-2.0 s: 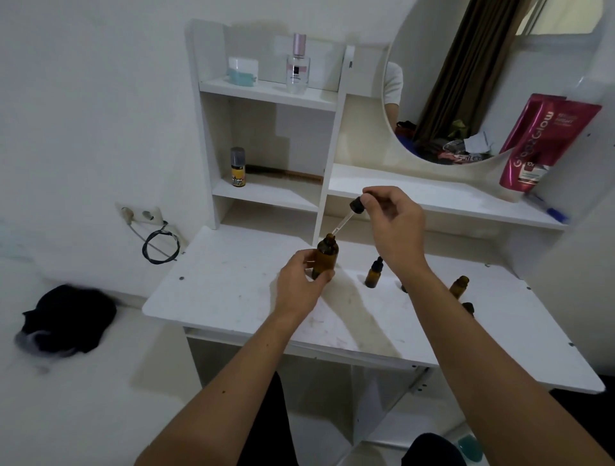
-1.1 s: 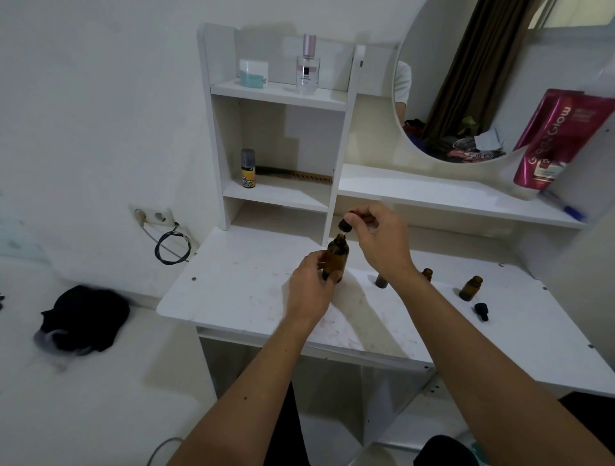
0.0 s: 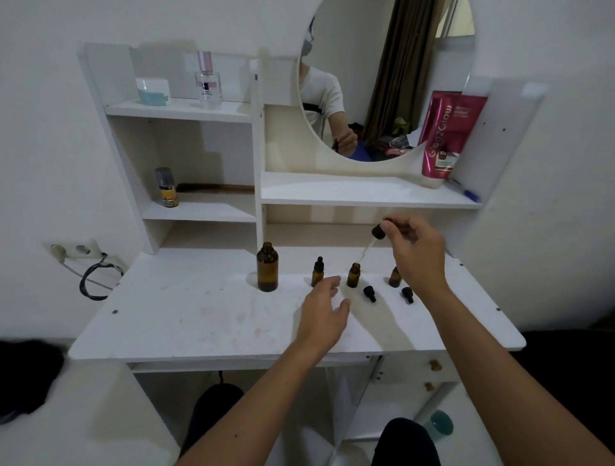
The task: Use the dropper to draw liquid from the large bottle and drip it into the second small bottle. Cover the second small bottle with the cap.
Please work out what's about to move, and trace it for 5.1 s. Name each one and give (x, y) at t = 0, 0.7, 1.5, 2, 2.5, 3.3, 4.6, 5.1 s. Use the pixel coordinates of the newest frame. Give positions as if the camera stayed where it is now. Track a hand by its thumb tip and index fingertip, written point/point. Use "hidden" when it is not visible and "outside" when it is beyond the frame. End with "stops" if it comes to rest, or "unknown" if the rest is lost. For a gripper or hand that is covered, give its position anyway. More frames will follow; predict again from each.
large glass dropper with black cap: (377, 234) (362, 253) (359, 253) (366, 244) (317, 222) (268, 225) (267, 242) (267, 242)
left hand: (348, 298)/(338, 276) (353, 277)/(354, 269) (354, 276)/(352, 269) (354, 280)/(341, 264) (288, 284)/(279, 275) (269, 275)/(258, 260) (319, 289)/(304, 270) (365, 287)/(346, 262)
right hand: (385, 224)/(385, 219) (367, 245)/(365, 242) (364, 245)/(362, 247) (373, 236)/(370, 233) (325, 211)/(324, 205) (271, 215)/(270, 210) (370, 284)/(373, 276) (375, 295)/(380, 297)

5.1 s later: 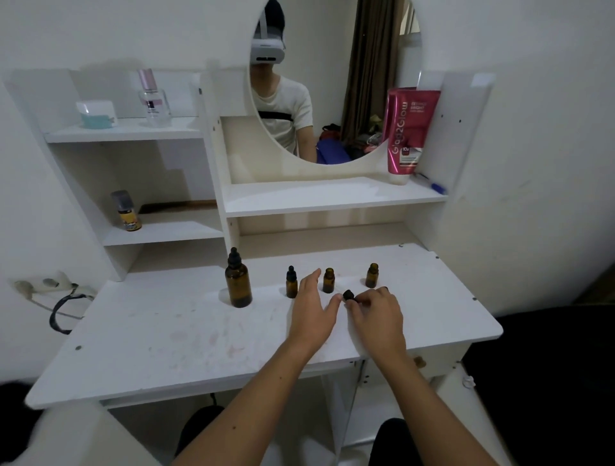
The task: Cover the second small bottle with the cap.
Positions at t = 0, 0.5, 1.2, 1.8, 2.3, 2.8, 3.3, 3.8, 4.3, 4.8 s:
small black dropper cap: (349, 296) (364, 288) (339, 265) (330, 274) (330, 274) (331, 276) stops
left hand: (339, 292)/(319, 268) (335, 281)/(328, 270) (331, 285)/(330, 275) stops
right hand: (351, 299)/(356, 300) (370, 296)/(373, 287) (349, 266)/(343, 256) (337, 272)/(330, 262) (337, 271)/(332, 261) (336, 272)/(331, 266) (332, 274)/(332, 270) (339, 272)/(331, 272) (335, 274)/(334, 274) (332, 274)/(331, 268)

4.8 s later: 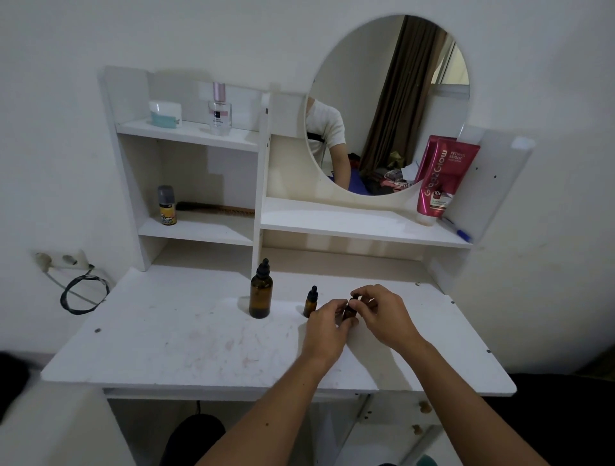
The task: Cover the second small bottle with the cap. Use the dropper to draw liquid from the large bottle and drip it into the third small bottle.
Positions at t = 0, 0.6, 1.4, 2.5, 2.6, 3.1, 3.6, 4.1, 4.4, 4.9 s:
large glass dropper with black cap: (263, 268) (263, 268) (264, 271) (359, 256) (383, 262) (421, 279) (404, 289) (402, 289) (405, 289) (404, 274)
left hand: (353, 316)/(350, 303) (268, 311)/(255, 304) (266, 305)/(255, 288) (320, 330)/(304, 313) (352, 338)/(339, 318) (399, 322)/(382, 297) (390, 311)/(390, 302) (389, 311)/(393, 305) (390, 312)/(392, 303) (377, 336)/(366, 310)
right hand: (353, 302)/(352, 295) (317, 279)/(315, 271) (264, 264)/(264, 267) (370, 245)/(366, 242) (393, 252)/(390, 249) (430, 271)/(428, 268) (407, 282)/(405, 285) (404, 280)/(403, 285) (410, 281)/(406, 281) (411, 266)/(409, 262)

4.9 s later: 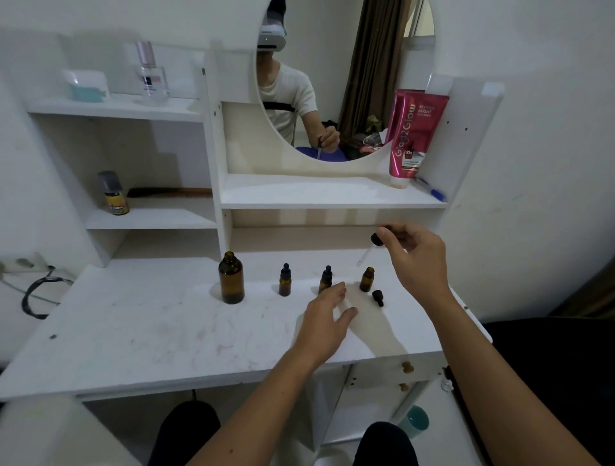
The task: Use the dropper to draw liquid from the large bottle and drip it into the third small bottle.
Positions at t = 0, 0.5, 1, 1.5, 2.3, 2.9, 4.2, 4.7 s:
large glass dropper with black cap: (376, 241) (279, 234) (233, 226) (238, 228) (229, 245) (277, 218) (383, 253) (379, 258)
left hand: (354, 306)/(343, 281) (246, 306)/(236, 289) (236, 290)/(221, 273) (236, 288)/(223, 273) (235, 291)/(223, 275) (250, 300)/(224, 283) (368, 279)/(367, 272) (366, 280)/(368, 273)
right hand: (382, 232)/(380, 228) (287, 220)/(285, 217) (238, 213)/(236, 210) (245, 216)/(242, 212) (228, 237)/(227, 236) (285, 205)/(284, 201) (385, 246)/(385, 246) (381, 251)/(380, 254)

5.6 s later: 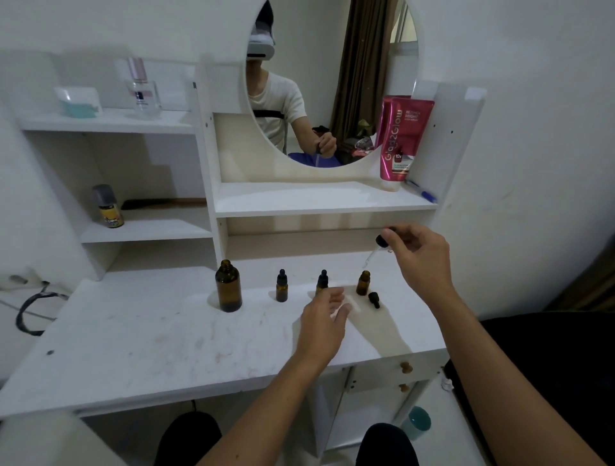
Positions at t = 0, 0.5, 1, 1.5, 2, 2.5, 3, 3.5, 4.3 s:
large glass dropper with black cap: (380, 243) (290, 236) (227, 231) (221, 257) (220, 255) (238, 217) (348, 239) (389, 247) (381, 252)
left hand: (347, 303)/(340, 289) (246, 303)/(231, 295) (236, 292)/(217, 278) (236, 293)/(221, 281) (236, 293)/(221, 282) (234, 297)/(205, 279) (315, 304)/(299, 290) (366, 292)/(351, 271) (364, 285)/(362, 275)
right hand: (386, 233)/(385, 230) (297, 222)/(297, 221) (232, 217)/(233, 214) (220, 245)/(222, 247) (219, 245)/(220, 244) (243, 202)/(245, 198) (354, 226)/(353, 222) (394, 236)/(393, 233) (385, 243)/(384, 242)

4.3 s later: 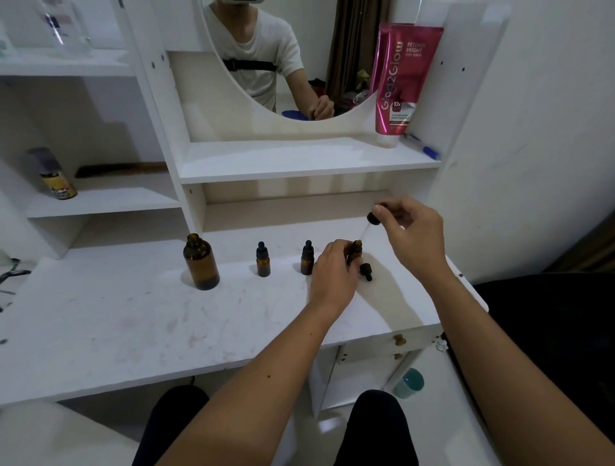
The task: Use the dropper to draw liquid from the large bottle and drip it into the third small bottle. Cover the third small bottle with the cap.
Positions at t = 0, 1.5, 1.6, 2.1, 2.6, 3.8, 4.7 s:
large glass dropper with black cap: (373, 220) (367, 219) (368, 216) (289, 206) (199, 196) (193, 233) (193, 233)
left hand: (355, 256)/(353, 245) (354, 262)/(345, 245) (351, 267)/(342, 248) (265, 288)/(263, 272) (206, 273)/(179, 254) (209, 274)/(190, 256) (289, 292)/(273, 276)
right hand: (378, 209)/(376, 208) (371, 209)/(371, 208) (373, 205)/(372, 202) (294, 193)/(295, 187) (201, 180)/(203, 176) (197, 224)/(201, 209) (362, 279)/(375, 272)

